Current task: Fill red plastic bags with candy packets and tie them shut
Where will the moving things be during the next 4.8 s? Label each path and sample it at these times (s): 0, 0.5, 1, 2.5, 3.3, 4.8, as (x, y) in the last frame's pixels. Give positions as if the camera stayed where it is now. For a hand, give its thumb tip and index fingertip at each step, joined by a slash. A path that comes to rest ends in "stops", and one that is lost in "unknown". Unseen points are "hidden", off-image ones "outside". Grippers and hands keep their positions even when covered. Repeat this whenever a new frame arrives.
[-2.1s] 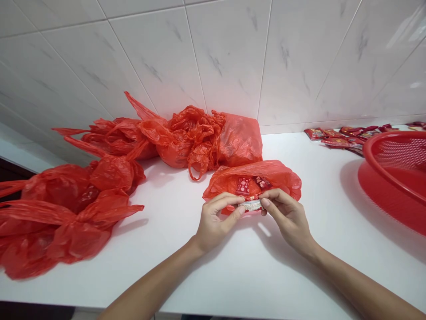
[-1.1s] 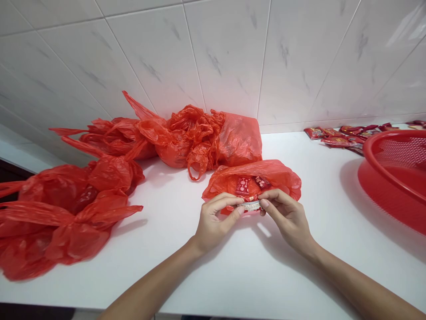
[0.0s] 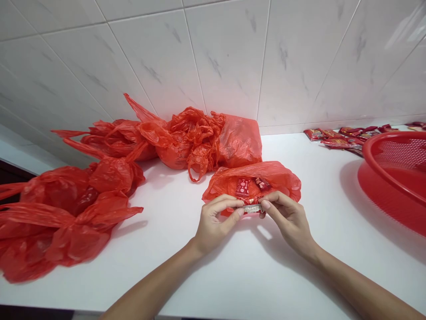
red and white candy packet: (252, 207) (251, 206) (250, 205) (250, 208) (250, 213) (248, 192)
left hand: (243, 210)/(247, 206) (242, 211)/(247, 208) (241, 210)/(246, 209) (245, 206)/(245, 206) (248, 206)/(251, 211) (243, 201)/(246, 196)
right hand: (263, 201)/(261, 208) (260, 203)/(263, 215) (256, 208)/(261, 213) (255, 208)/(257, 204) (255, 208)/(256, 213) (250, 211)/(242, 196)

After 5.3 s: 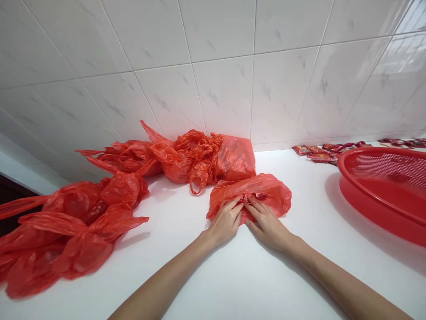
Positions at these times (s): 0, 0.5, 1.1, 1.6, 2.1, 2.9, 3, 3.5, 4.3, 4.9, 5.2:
red polka-dot candy packet: (239, 199) (241, 202) (245, 205) (244, 214) (244, 219) (244, 209) (245, 210) (245, 211) (245, 214) (245, 213) (247, 211)
left hand: (239, 211)/(247, 205) (232, 203)/(237, 199) (239, 205)/(237, 202) (244, 210)/(245, 215) (247, 213)/(249, 219) (247, 210)/(246, 217) (246, 211)/(245, 217) (247, 215)/(245, 218) (242, 207)/(246, 223) (241, 206)/(248, 219) (243, 209)/(247, 218)
right hand: (247, 220)/(242, 204) (245, 218)/(244, 201) (248, 210)/(246, 211) (247, 214)/(253, 222) (247, 212)/(256, 226) (246, 213)/(248, 226) (247, 213)/(249, 228) (249, 210)/(248, 225) (248, 212)/(248, 226) (251, 207)/(251, 227) (253, 205)/(255, 225)

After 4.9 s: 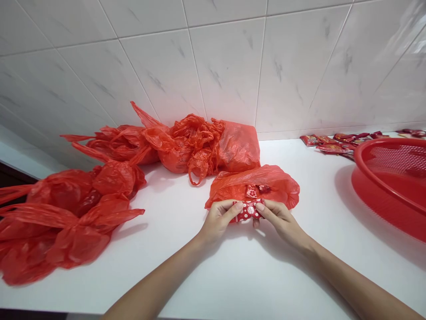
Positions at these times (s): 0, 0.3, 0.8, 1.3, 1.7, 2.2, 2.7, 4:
left hand: (244, 202)/(252, 215) (247, 205)/(251, 215) (248, 207)/(250, 212) (248, 208)/(250, 213) (248, 208)/(249, 214) (249, 208)/(249, 215) (249, 209)/(249, 216) (249, 213)/(251, 216)
right hand: (256, 204)/(255, 224) (258, 201)/(259, 223) (259, 200)/(259, 221) (259, 202)/(261, 220) (260, 202)/(259, 219) (261, 201)/(259, 219) (260, 201)/(260, 221) (251, 218)/(257, 224)

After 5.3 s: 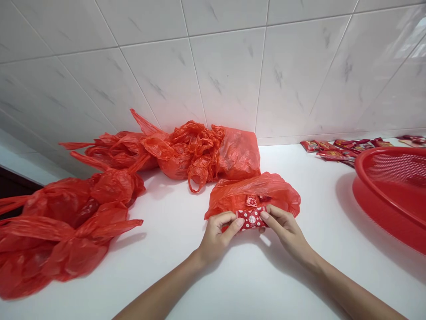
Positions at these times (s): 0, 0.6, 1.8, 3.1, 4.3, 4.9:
red polka-dot candy packet: (252, 219) (252, 219) (247, 224) (251, 228) (252, 217) hidden
left hand: (244, 218)/(235, 236) (244, 218)/(238, 236) (250, 222)/(254, 226) (247, 217)/(253, 225) (249, 219)/(245, 237) (254, 238)/(258, 244)
right hand: (261, 212)/(264, 229) (261, 212)/(264, 229) (257, 219)/(259, 235) (257, 217)/(259, 230) (258, 214)/(260, 233) (258, 208)/(251, 207)

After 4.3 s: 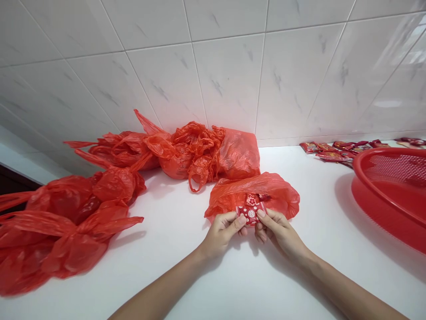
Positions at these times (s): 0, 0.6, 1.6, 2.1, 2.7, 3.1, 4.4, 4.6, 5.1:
open red plastic bag: (253, 195) (253, 195) (248, 196) (245, 194) (257, 193) (261, 200) (285, 200) (281, 194) (278, 199)
left hand: (248, 215)/(244, 234) (253, 236)/(257, 242) (223, 209)/(232, 196) (216, 204)/(220, 190) (213, 198)/(216, 194) (205, 188)/(212, 188) (222, 196)/(210, 205) (223, 161)/(223, 159) (232, 177)/(219, 147)
right hand: (257, 210)/(259, 230) (257, 206)/(250, 206) (284, 201)/(275, 182) (287, 188)/(285, 177) (315, 156)/(318, 149) (331, 128)/(332, 120) (339, 132)/(333, 112) (345, 128)/(345, 106) (343, 129)/(345, 104)

